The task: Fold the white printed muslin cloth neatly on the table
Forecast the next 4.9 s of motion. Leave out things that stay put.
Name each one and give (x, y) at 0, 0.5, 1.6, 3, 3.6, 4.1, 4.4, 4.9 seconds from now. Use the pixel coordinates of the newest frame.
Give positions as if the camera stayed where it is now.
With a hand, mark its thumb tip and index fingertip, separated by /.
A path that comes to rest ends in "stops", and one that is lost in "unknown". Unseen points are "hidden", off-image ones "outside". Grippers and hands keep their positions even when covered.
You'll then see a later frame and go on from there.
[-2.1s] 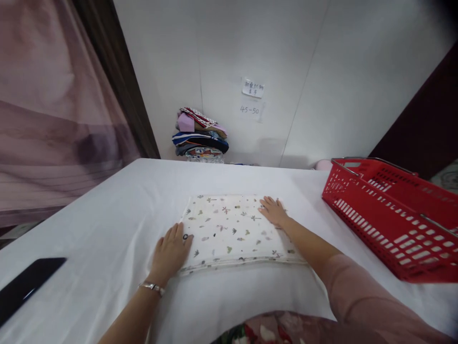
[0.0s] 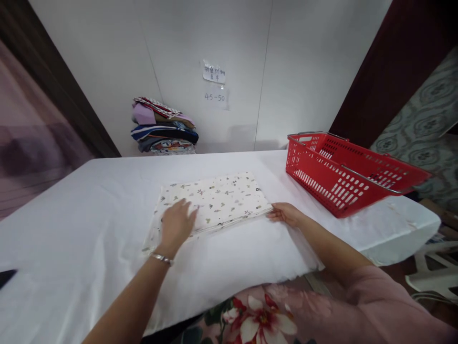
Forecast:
left hand: (195, 211)/(191, 204) (265, 212)/(263, 211) (247, 218)/(250, 217) (227, 222)/(228, 225) (226, 220)/(227, 223) (230, 225)/(229, 222) (228, 222)/(228, 223) (230, 226)/(231, 219)
right hand: (272, 206)/(268, 208) (269, 208)/(266, 205) (271, 209)/(271, 202) (249, 214)/(246, 218) (250, 215)/(246, 216) (250, 219)/(246, 218) stops

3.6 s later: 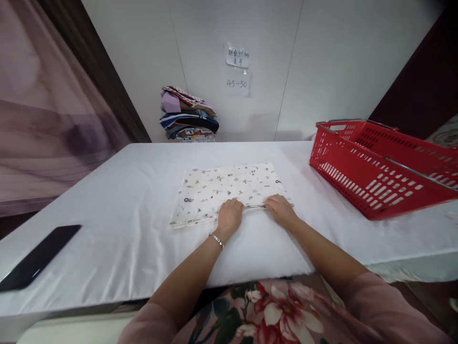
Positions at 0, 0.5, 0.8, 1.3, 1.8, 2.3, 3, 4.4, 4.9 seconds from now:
left hand: (242, 207)/(243, 209) (246, 212)/(245, 209) (244, 209)/(244, 210) (246, 213)/(247, 207) (246, 210)/(246, 208) (242, 213)/(247, 207) (237, 214)/(247, 207) (199, 222)/(207, 218) (174, 226)/(185, 215)
right hand: (267, 205)/(263, 205) (267, 209)/(262, 207) (267, 205)/(263, 206) (268, 208)/(263, 205) (269, 204)/(264, 203) (276, 208)/(265, 204) (284, 206)/(276, 203) (261, 212)/(250, 212) (254, 209)/(243, 205)

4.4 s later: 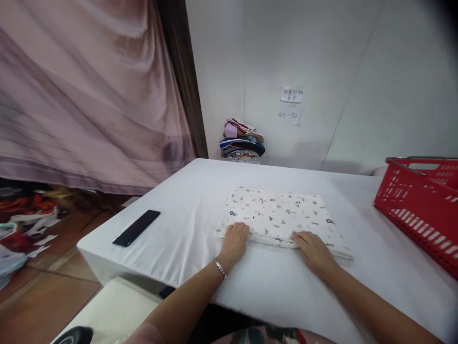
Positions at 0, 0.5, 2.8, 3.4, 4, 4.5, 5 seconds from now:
white printed muslin cloth: (278, 218) (277, 216) (288, 208) (272, 219) (263, 225) (270, 214) (277, 206)
left hand: (241, 235)/(248, 234) (220, 232)/(230, 224) (255, 182)/(270, 185) (234, 203)/(235, 206) (236, 203)/(235, 196) (237, 205)/(239, 193) (232, 212)/(233, 212)
right hand: (305, 246)/(292, 241) (299, 239)/(286, 232) (254, 190)/(253, 185) (244, 205)/(239, 201) (247, 197)/(240, 187) (250, 182)/(242, 182) (264, 166)/(258, 164)

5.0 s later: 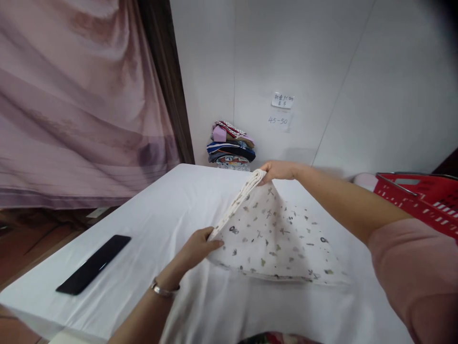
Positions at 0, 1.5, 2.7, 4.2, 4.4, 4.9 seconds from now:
white printed muslin cloth: (276, 234) (249, 253) (243, 228) (266, 232) (270, 230) (274, 228)
left hand: (222, 240)/(223, 238) (203, 297)/(203, 291) (217, 206)/(208, 205) (235, 222)/(236, 218) (240, 227)/(240, 223) (238, 233)/(238, 235)
right hand: (260, 186)/(252, 182) (298, 275)/(293, 274) (267, 211)/(271, 210) (286, 211)/(287, 202) (286, 206)/(285, 199) (275, 247)/(273, 251)

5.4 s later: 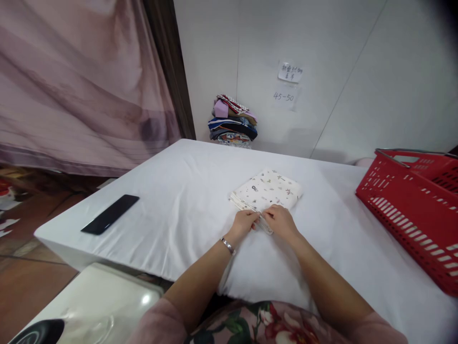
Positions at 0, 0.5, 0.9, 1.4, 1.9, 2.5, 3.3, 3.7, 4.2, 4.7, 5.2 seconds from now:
right hand: (266, 213)/(267, 222) (263, 215)/(264, 221) (267, 211)/(265, 217) (266, 212)/(264, 218) (264, 212)/(262, 217) (263, 214)/(260, 217) stops

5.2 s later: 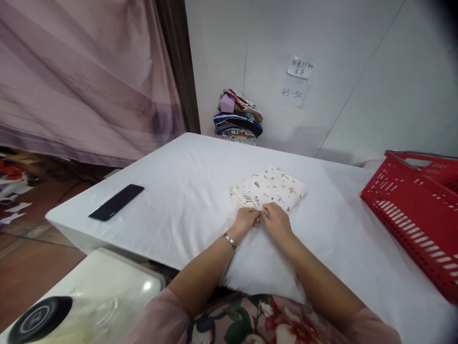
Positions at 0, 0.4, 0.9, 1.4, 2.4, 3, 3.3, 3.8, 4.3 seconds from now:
left hand: (258, 214)/(258, 220) (256, 212)/(256, 218) (255, 211)/(253, 217) (259, 213)/(257, 216) (250, 213)/(249, 217) (256, 212)/(256, 214) stops

